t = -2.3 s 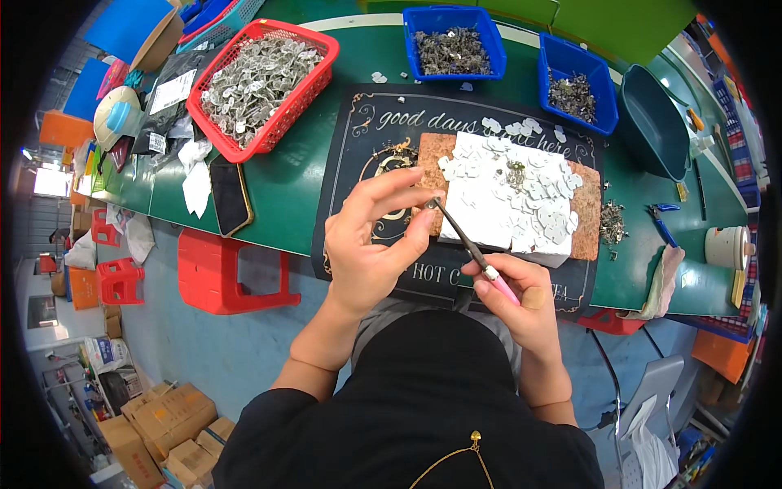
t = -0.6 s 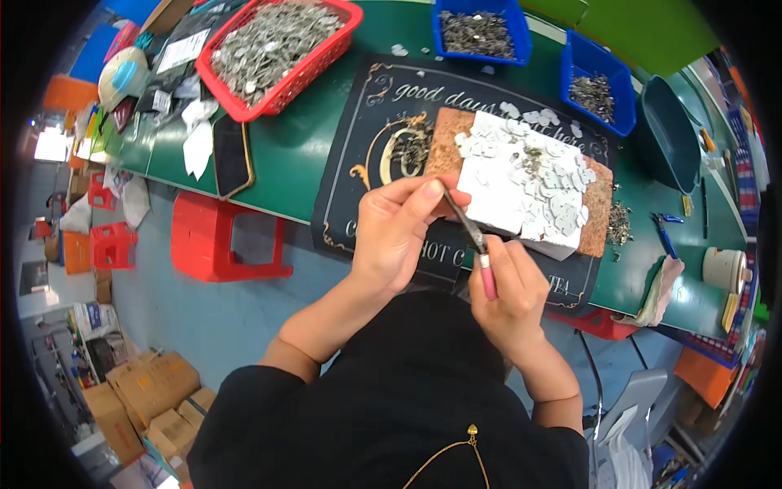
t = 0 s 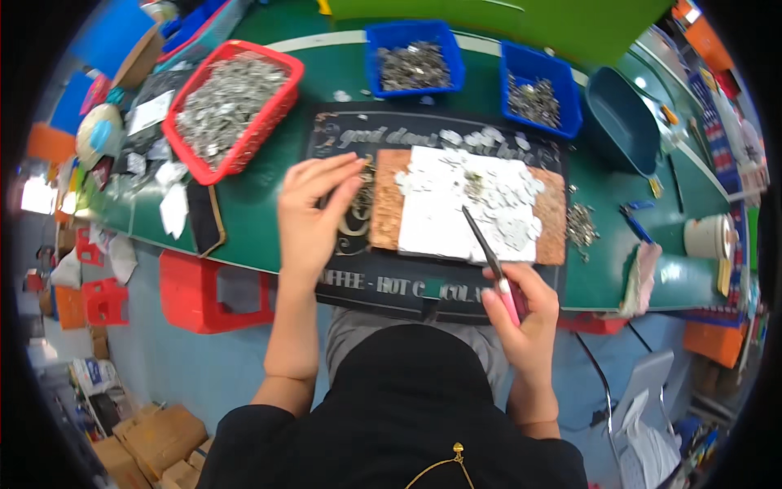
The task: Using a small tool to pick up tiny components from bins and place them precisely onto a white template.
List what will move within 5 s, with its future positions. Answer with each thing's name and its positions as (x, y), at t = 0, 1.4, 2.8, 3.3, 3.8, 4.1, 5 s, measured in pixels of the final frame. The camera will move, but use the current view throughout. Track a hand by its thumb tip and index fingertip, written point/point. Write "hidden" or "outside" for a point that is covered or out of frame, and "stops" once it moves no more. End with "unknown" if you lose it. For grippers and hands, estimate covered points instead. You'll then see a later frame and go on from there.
pink-handled pliers: (499, 274) (502, 273) (495, 277) (480, 284) (476, 288) (476, 288) (475, 280)
small metal clip: hidden hidden (436, 217) (428, 226) (424, 227) (424, 228) (436, 225)
left hand: (358, 183)/(360, 165) (447, 196)/(455, 188) (429, 198)/(439, 214) (413, 213)/(440, 219) (406, 235)/(440, 209) (407, 234)/(438, 209) (418, 226)/(432, 210)
right hand: (489, 296)/(495, 274) (492, 288)/(503, 266) (481, 292)/(489, 269) (468, 302)/(467, 278) (464, 310)/(458, 286) (463, 307)/(457, 286) (470, 283)/(479, 266)

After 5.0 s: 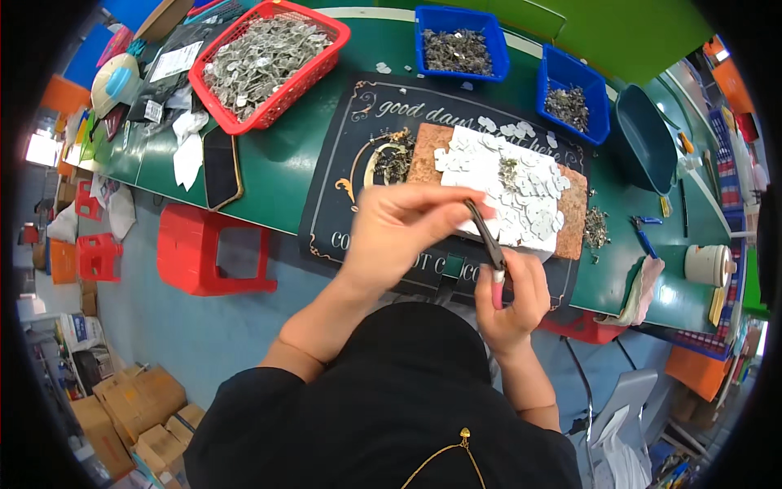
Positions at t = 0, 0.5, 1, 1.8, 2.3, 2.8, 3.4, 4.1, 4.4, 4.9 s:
pink-handled pliers: (497, 262) (570, 267) (560, 264) (498, 266) (495, 274) (494, 282) (484, 271) (526, 256) (528, 257) (546, 260)
small metal clip: hidden hidden (490, 159) (460, 203) (456, 213) (443, 227) (444, 212) hidden hidden hidden
left hand: (456, 200)/(469, 187) (452, 166)/(463, 148) (474, 165)/(481, 154) (449, 193)/(448, 183) (458, 230)/(451, 201) (437, 228)/(453, 214) (435, 215)/(451, 204) (422, 150)/(431, 134) (464, 152)/(468, 144) (479, 161)/(486, 152)
right hand: (491, 265)/(503, 248) (549, 270)/(563, 258) (543, 271)/(558, 251) (490, 281)/(497, 257) (490, 289)/(490, 266) (485, 302)/(478, 279) (476, 288)/(482, 261) (512, 274)/(528, 250) (518, 272)/(530, 250) (531, 275)/(542, 250)

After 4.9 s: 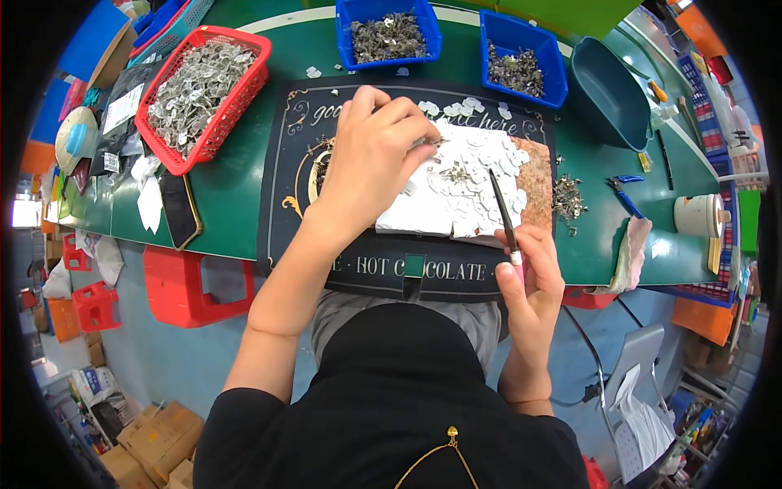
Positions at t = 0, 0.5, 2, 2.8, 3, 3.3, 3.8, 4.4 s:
pink-handled pliers: (513, 246) (480, 257) (450, 272) (447, 273) (444, 278) (449, 266) (490, 257) (512, 243)
small metal clip: (431, 142) (411, 168) (388, 227) (390, 222) (388, 224) (412, 222) hidden hidden
left hand: (425, 150)/(430, 139) (406, 160)/(408, 156) (366, 228)/(388, 211) (372, 224)/(395, 209) (373, 232)/(391, 219) (397, 228)/(405, 214) (357, 152)/(363, 135) (437, 154)/(442, 147)
right hand: (498, 265)/(508, 234) (472, 270)/(481, 247) (448, 286)/(435, 271) (442, 285)/(431, 281) (438, 287)/(436, 273) (437, 269)/(448, 255) (477, 267)/(488, 250) (499, 253)/(511, 235)

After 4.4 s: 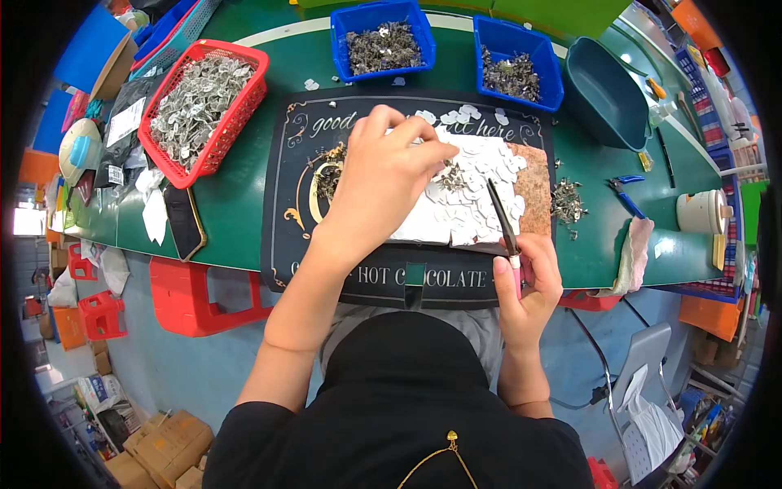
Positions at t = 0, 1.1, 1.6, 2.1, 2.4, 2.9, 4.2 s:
pink-handled pliers: (512, 249) (490, 249) (446, 169) (449, 152) (458, 150) (462, 162) (469, 160)
left hand: (436, 164)/(441, 157) (405, 170)/(409, 167) (398, 173)/(395, 173) (394, 182)/(391, 171) (393, 182)/(394, 172) (393, 168)/(387, 182) (401, 203)/(394, 188)
right hand: (500, 261)/(511, 241) (480, 262)/(488, 244) (406, 203)/(426, 163) (402, 198)/(420, 160) (403, 202)/(425, 156) (405, 201)/(428, 161) (416, 212)/(438, 158)

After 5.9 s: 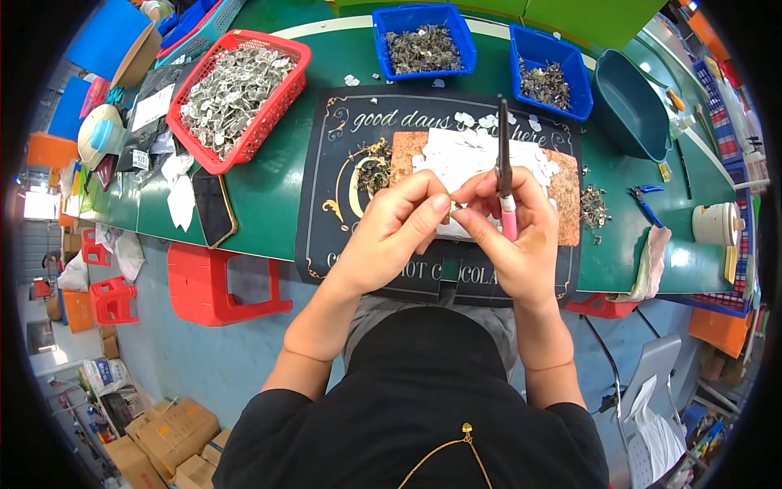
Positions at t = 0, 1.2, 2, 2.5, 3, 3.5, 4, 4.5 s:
pink-handled pliers: (506, 191) (511, 173) (506, 163) (516, 198) (515, 175) (506, 182) (515, 170) (511, 171)
small metal clip: (452, 204) (454, 188) (455, 186) (446, 202) (443, 199) (440, 196) (458, 198) (452, 193)
left hand: (445, 198)/(445, 223) (444, 172)/(436, 203) (447, 193)/(438, 186) (430, 192)/(437, 193) (446, 212)/(445, 188) (430, 187)/(434, 197) (445, 208)/(447, 178) (447, 204)/(445, 185)
right hand: (458, 215)/(475, 182) (457, 207)/(483, 174) (459, 197)/(478, 164) (459, 212)/(488, 187) (460, 208)/(479, 173) (455, 211)/(478, 179) (463, 206)/(486, 170) (461, 202)/(483, 171)

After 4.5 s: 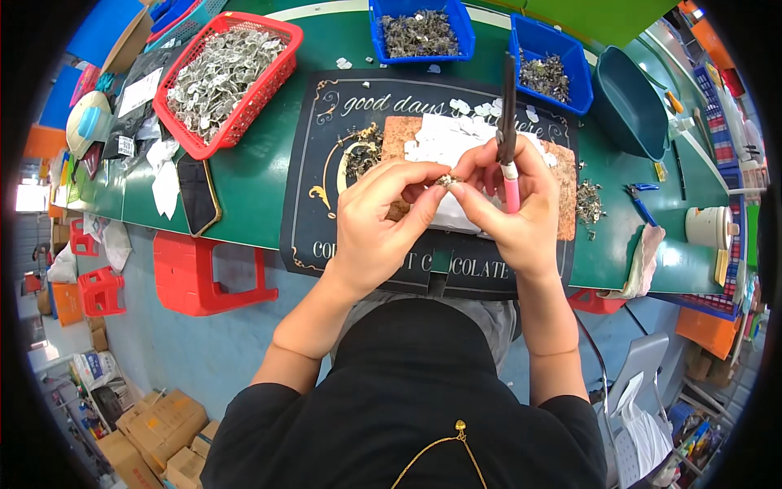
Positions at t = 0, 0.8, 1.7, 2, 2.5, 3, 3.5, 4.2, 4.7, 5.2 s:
pink-handled pliers: (508, 160) (514, 171) (513, 165) (505, 194) (471, 161) (490, 263) (486, 263) (487, 268) (485, 270) (482, 272)
small metal clip: (445, 181) (448, 188) (441, 194) (415, 192) (407, 193) (409, 203) (423, 215) (422, 225) stops
small metal clip: hidden (457, 183) (459, 186) (451, 200) hidden hidden hidden hidden hidden hidden
left hand: (440, 193)/(438, 172) (433, 184)/(436, 203) (444, 198)/(429, 183) (408, 164)/(411, 211) (399, 176)/(414, 173) (427, 219)/(400, 200) (429, 230)/(411, 213) (408, 226)/(427, 206) (410, 224)/(425, 207) (406, 222)/(421, 208)
right hand: (454, 191)/(479, 159) (455, 198)/(484, 163) (458, 201)/(481, 164) (450, 209)/(473, 179) (470, 177)/(477, 155) (488, 276)/(487, 258) (483, 279)/(482, 264) (480, 285)/(471, 276) (476, 287)/(468, 277) (473, 291)/(465, 279)

